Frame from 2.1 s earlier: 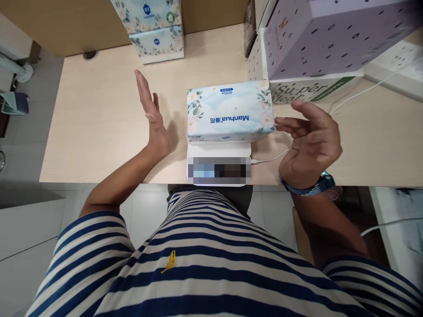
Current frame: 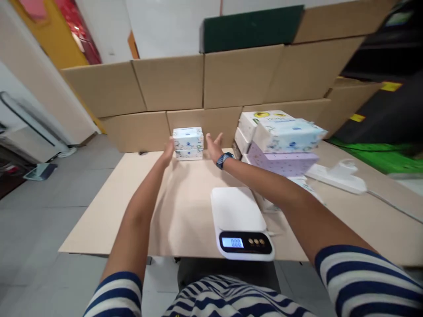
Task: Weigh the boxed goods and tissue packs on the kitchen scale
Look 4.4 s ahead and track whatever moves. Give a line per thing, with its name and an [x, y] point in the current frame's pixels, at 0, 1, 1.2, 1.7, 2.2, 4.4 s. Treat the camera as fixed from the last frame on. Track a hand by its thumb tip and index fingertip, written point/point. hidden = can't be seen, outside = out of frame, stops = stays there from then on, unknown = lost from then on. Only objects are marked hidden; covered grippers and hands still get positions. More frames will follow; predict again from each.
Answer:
floral Manhua tissue pack: [188, 138] [241, 197] [241, 196] [243, 194] stops
left hand: [177, 128]/[183, 134] [228, 225]/[219, 190] [224, 214]/[222, 191] [223, 214]/[221, 194] [199, 184]/[205, 173] [214, 220]/[215, 181]
right hand: [199, 125]/[201, 127] [260, 209]/[264, 203] [261, 211]/[268, 205] [271, 211]/[273, 199] [282, 216]/[276, 197] unknown

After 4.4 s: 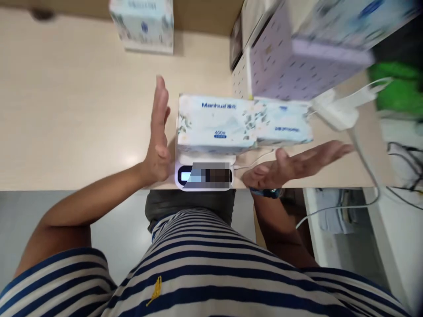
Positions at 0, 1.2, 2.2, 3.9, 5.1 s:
floral Manhua tissue pack: [217, 123] [222, 120] [217, 121] [321, 107] [321, 107]
left hand: [155, 162]/[165, 89] [176, 145]/[182, 94] [167, 130]/[190, 92] [154, 123]/[171, 79] [191, 58]/[148, 2]

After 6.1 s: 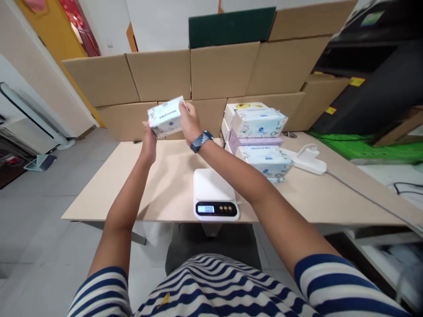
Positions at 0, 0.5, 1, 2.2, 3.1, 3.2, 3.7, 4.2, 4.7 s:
floral Manhua tissue pack: [167, 117] [213, 178] [221, 174] [238, 166] [278, 143] [278, 143] [285, 142] [212, 174] [219, 173]
left hand: [141, 119]/[158, 115] [189, 189]/[194, 171] [164, 172]/[179, 163] [229, 219]/[210, 151] [240, 160]/[240, 150] [225, 157]/[225, 151] [256, 182]/[254, 136] [191, 200]/[193, 180] [181, 187]/[187, 175]

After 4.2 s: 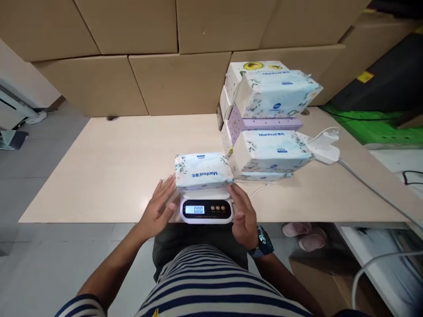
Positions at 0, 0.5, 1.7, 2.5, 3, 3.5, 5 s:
floral Manhua tissue pack: [272, 151] [272, 151] [272, 151] [272, 151] [272, 151] [278, 147] [214, 172]
floral Manhua tissue pack: [203, 171] [211, 169] [147, 133] [142, 120] [150, 116] stops
left hand: [175, 205]/[177, 181] [162, 188]/[171, 169] unknown
right hand: [235, 217]/[229, 188] [237, 215]/[244, 188] [152, 141]/[153, 121] [140, 130]/[138, 119] [211, 211]/[231, 146] [327, 157]/[298, 144] [229, 194]/[230, 182]

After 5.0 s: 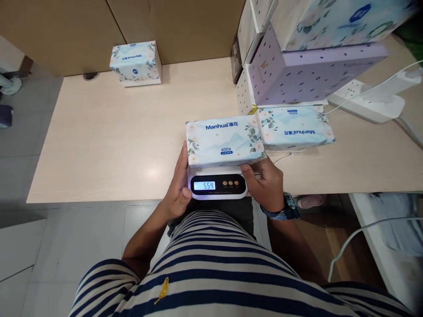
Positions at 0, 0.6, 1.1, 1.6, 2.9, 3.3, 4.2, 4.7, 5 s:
floral Manhua tissue pack: [295, 127] [295, 127] [295, 127] [295, 127] [295, 127] [295, 127] [282, 122] [234, 136] [222, 142]
floral Manhua tissue pack: [225, 142] [225, 140] [225, 141] [221, 143] [113, 46] [116, 46] [112, 33] stops
left hand: [186, 193]/[186, 145] [187, 190]/[179, 143] [184, 185]/[177, 141] [178, 173]/[158, 142] [74, 39]/[93, 44] [82, 44]/[82, 47] unknown
right hand: [241, 167]/[243, 152] [245, 169]/[246, 146] [249, 168]/[252, 141] [256, 170]/[272, 139] [119, 55]/[125, 46] [133, 66]/[138, 56] [351, 126]/[332, 116] [286, 180]/[284, 138] [256, 165]/[253, 142]

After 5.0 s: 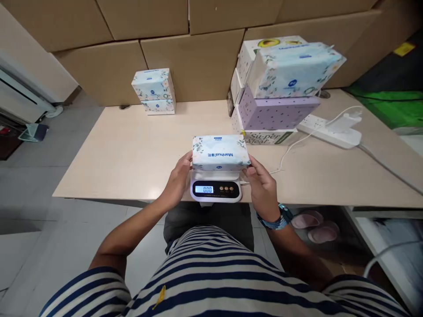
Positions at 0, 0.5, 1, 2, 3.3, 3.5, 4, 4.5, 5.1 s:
floral Manhua tissue pack: [220, 152] [223, 152] [223, 152] [223, 152] [220, 155] [194, 123] [151, 121] [152, 118] [151, 108]
left hand: [189, 158]/[200, 150] [177, 153]/[187, 150] [190, 161]/[197, 154] [188, 161]/[195, 153] [196, 184]/[194, 148] [164, 184]/[152, 136] [141, 123]/[140, 119] [147, 120]/[141, 115] [220, 107]/[207, 84]
right hand: [247, 170]/[245, 155] [253, 172]/[249, 158] [250, 171]/[243, 160] [254, 174]/[249, 164] [237, 171]/[247, 151] [214, 161]/[229, 124] [157, 131]/[160, 116] [154, 132]/[165, 110] [378, 44]/[364, 35]

